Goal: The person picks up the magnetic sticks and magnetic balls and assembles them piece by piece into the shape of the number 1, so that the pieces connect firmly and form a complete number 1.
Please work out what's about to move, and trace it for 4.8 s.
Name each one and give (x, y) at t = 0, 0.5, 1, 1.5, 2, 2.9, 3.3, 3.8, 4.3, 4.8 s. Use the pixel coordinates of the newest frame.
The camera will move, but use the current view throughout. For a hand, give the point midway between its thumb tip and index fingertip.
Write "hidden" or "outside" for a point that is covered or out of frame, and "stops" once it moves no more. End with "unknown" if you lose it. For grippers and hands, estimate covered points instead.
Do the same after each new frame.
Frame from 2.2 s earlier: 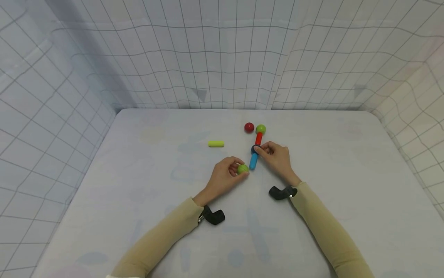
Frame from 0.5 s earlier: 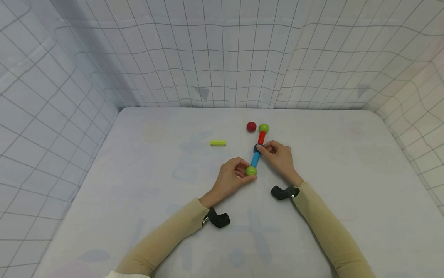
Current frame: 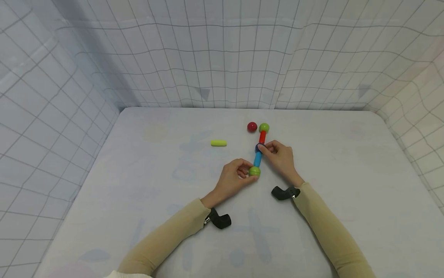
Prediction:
green magnetic ball: (255, 171) (255, 172) (255, 168) (257, 163) (257, 158) stops
yellow-green magnetic stick: (219, 143) (219, 143) (219, 143) (219, 143) (219, 143) (219, 143) (219, 143) (223, 147) (238, 153) (247, 165)
chain of red and blue sticks with green and navy balls: (259, 148) (259, 148) (260, 145) (261, 140) (260, 137) stops
left hand: (248, 172) (248, 172) (249, 169) (250, 163) (250, 157) (231, 144) (216, 143) (219, 147) (231, 153) (240, 162)
right hand: (255, 148) (255, 147) (255, 145) (256, 140) (256, 136) stops

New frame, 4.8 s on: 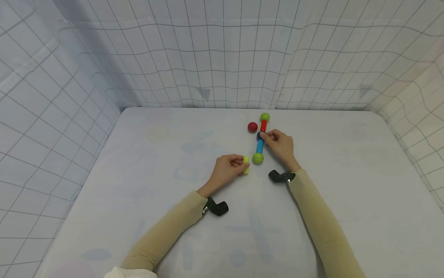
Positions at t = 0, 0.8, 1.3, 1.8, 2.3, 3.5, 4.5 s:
yellow-green magnetic stick: (246, 164) (252, 170) stops
left hand: (240, 162) (246, 168) (249, 169) (250, 169) (250, 168) (250, 167) (238, 142)

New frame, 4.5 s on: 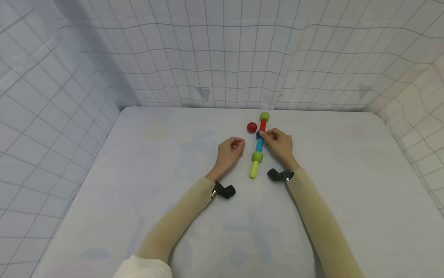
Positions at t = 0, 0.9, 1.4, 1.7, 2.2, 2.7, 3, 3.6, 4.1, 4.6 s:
green magnetic ball: (257, 157) (257, 157) (257, 157) (257, 157) (256, 154) (254, 152) (250, 150) stops
red magnetic ball: (252, 127) (252, 129) (247, 133) (241, 140) (238, 152) (236, 155) (233, 154) stops
chain of red and blue sticks with green and navy balls: (261, 135) (261, 134) (261, 134) (260, 134) (257, 132) (255, 130) stops
left hand: (237, 142) (245, 128) (241, 130) (236, 138) (231, 151) (229, 154) stops
right hand: (256, 134) (256, 135) (256, 134) (256, 134) (253, 132) (251, 130) (254, 129) (250, 153) (242, 163) (241, 165)

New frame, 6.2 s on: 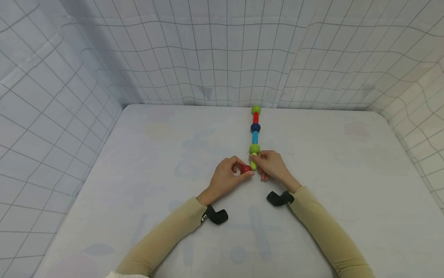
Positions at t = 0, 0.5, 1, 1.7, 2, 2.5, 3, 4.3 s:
red magnetic ball: (246, 170) (249, 174) (251, 173) (253, 173) (254, 173) stops

